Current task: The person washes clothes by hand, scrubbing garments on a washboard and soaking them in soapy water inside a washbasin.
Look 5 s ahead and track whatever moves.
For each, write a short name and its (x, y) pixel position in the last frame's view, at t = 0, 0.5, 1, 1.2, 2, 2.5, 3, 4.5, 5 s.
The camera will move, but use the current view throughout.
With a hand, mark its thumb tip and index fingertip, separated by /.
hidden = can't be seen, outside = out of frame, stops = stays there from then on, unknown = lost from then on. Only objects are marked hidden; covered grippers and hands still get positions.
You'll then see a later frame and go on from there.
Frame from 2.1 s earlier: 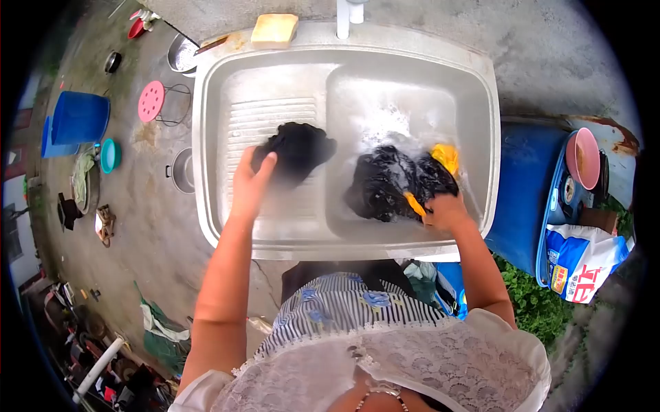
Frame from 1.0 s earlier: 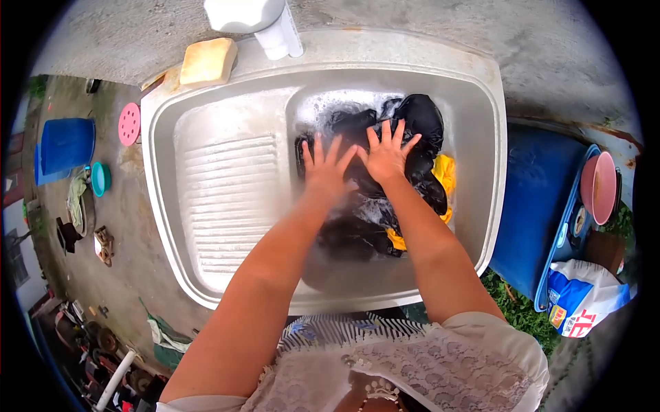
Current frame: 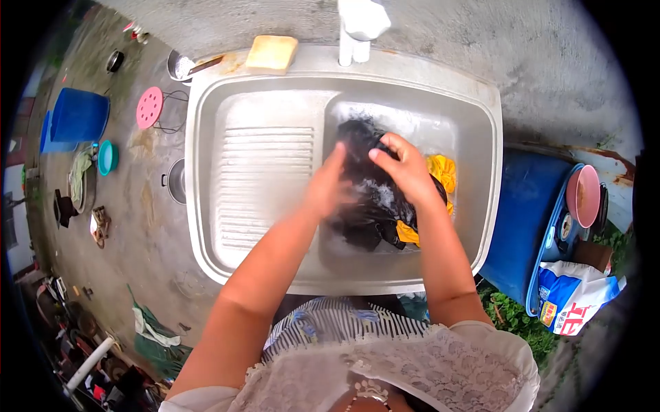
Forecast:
black garment: (363, 160) (284, 178) (275, 162) (275, 160) (279, 191) (270, 218) (255, 195) (269, 187) (267, 194)
left hand: (343, 145)/(342, 157) (264, 181)/(258, 174) (250, 130)/(246, 136) (250, 153)/(247, 149) (265, 207)/(266, 209) (259, 216)/(261, 209) (250, 193)/(251, 185) (253, 148)/(253, 151) (261, 187)/(263, 193)
right hand: (372, 153)/(377, 143) (294, 145)/(299, 133) (258, 136)/(263, 132) (268, 156)/(267, 142) (273, 204)/(275, 199) (274, 212)/(273, 208) (263, 188)/(262, 182) (262, 149)/(264, 147) (270, 192)/(271, 190)

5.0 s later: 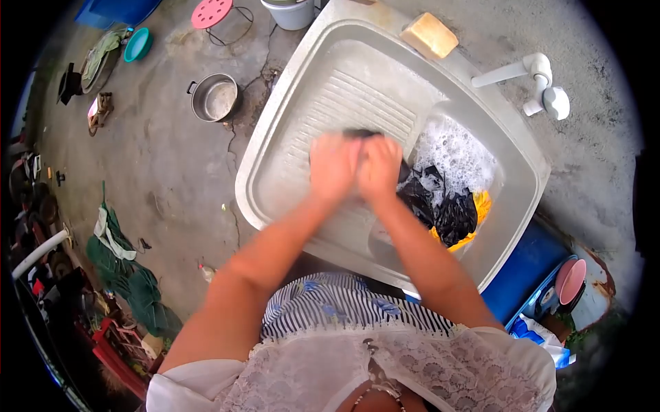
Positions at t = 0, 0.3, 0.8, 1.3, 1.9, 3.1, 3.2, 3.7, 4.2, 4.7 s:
black garment: (359, 154) (360, 151) (362, 172) (363, 182) (463, 159) (453, 153) (453, 155) (467, 167) (427, 156) (437, 174)
left hand: (356, 145)/(350, 150) (359, 104)/(353, 103) (361, 166)/(357, 167) (362, 162)/(350, 163) (362, 127)/(363, 120) (429, 173)/(434, 152) (441, 168)/(439, 154) (439, 147)/(434, 141) (430, 151)/(419, 166) (448, 166)/(445, 170)
right hand: (367, 154)/(366, 153) (369, 119)/(373, 108) (360, 176)/(368, 168) (375, 184)/(382, 169) (512, 215)/(519, 209) (445, 165)/(457, 149) (464, 164)/(475, 150) (502, 175)/(501, 169) (434, 159)/(438, 156) (461, 150)/(465, 149)

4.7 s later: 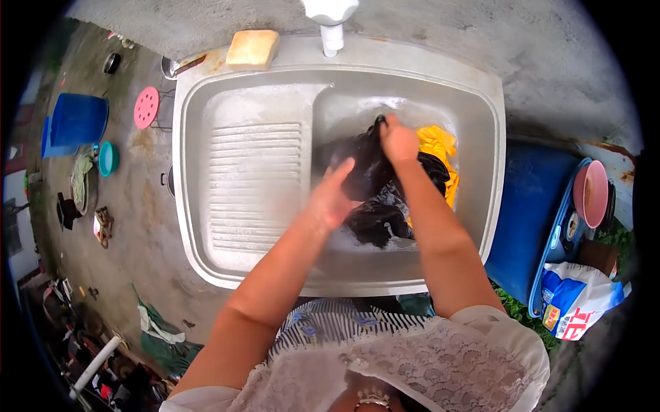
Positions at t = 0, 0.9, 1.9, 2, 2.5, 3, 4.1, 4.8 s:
black garment: (359, 165) (356, 174) (284, 164) (281, 162) (284, 157) (286, 153) (285, 168) (270, 167)
left hand: (346, 156)/(358, 158) (312, 183)/(328, 175) (231, 144)/(230, 147) (239, 179)/(236, 173) (238, 147)/(235, 143) (233, 140)/(234, 141) (245, 163)/(246, 169) (238, 140)/(239, 139)
right hand: (381, 123)/(389, 118) (382, 148)/(391, 138) (240, 151)/(243, 145) (256, 189)/(251, 178) (249, 141)/(251, 134) (244, 134)/(248, 136) (250, 166)/(255, 167) (249, 132)/(251, 134)

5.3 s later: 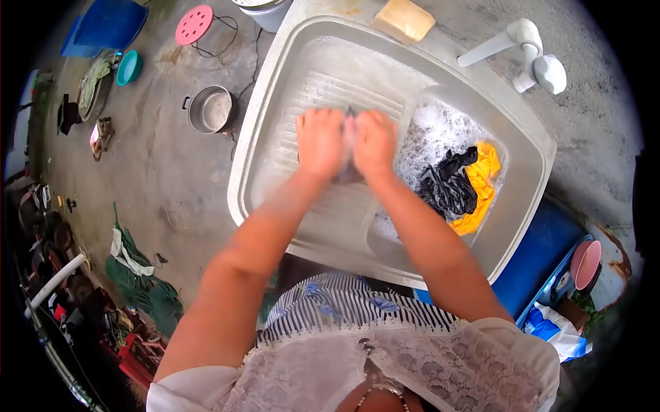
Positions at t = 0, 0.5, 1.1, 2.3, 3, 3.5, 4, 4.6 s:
black garment: (348, 149) (352, 164) (398, 178) (408, 212) stops
glossy black garment: (448, 185) (448, 185) (463, 199) (460, 190) stops
yellow printed shirt: (482, 185) (482, 185) (482, 185) (456, 151) (402, 183) (339, 163) (343, 121) (343, 135)
left hand: (349, 125)/(342, 121) (347, 173)/(346, 169) (397, 163)/(390, 164) (423, 191)/(422, 179) (381, 124)/(413, 139) (311, 162)/(317, 164) (346, 142)/(341, 133) (350, 159)/(346, 154)
right hand: (353, 124)/(358, 127) (357, 177)/(356, 173) (437, 178)/(443, 158) (487, 173)/(490, 160) (425, 238)/(428, 222) (334, 179)/(337, 171) (349, 145)/(348, 131) (348, 154)/(352, 148)

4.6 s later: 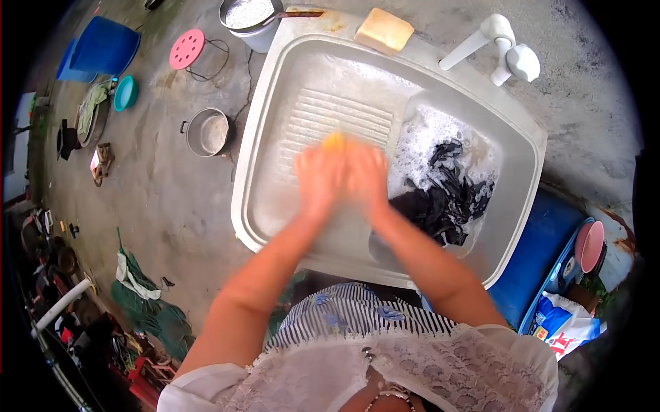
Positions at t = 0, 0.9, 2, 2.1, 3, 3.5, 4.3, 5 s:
yellow printed shirt: (336, 147) (333, 137) (320, 136) (333, 124) (331, 154) (344, 164) (323, 269) outside
left hand: (345, 169)/(341, 165) (341, 107)/(336, 103) (342, 149)/(337, 145) (340, 102)/(334, 104) (349, 173)/(344, 162) (352, 165)/(351, 149) (190, 241)/(200, 230) (265, 233)/(234, 130)
right hand: (343, 165)/(347, 159) (345, 105)/(347, 103) (343, 147)/(345, 145) (346, 104)/(348, 101) (357, 167)/(354, 162) (357, 138)/(351, 145) (453, 167)/(455, 153) (628, 271)/(606, 206)

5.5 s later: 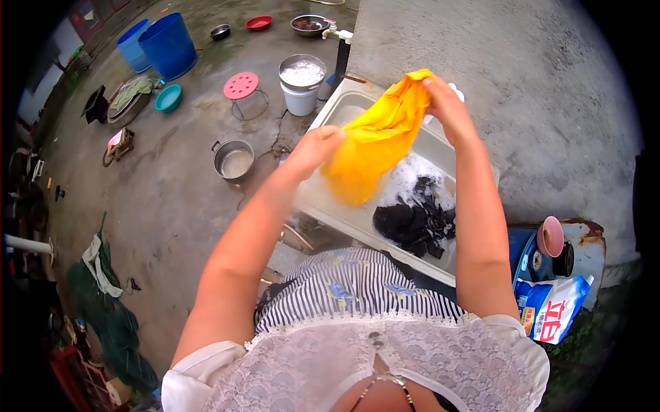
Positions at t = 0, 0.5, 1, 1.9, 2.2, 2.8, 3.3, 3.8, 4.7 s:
yellow printed shirt: (376, 139) (347, 163) (348, 163) (342, 174) (356, 160) (354, 153) (384, 124) (389, 158) (447, 145)
left hand: (344, 139)/(347, 143) (333, 128)/(339, 130) (371, 159)/(368, 156) (354, 142)/(354, 146) (331, 127)/(334, 130) (357, 97)/(369, 111) (387, 76)/(409, 82) (313, 129)/(312, 138) (461, 128)/(463, 120)
right hand: (436, 77)/(421, 74) (371, 156)/(367, 154) (398, 127)/(396, 131) (379, 152)/(377, 150) (406, 137)/(402, 136) (412, 130)/(409, 121) (350, 160)/(339, 157) (472, 139)/(460, 134) (430, 166)/(435, 152)

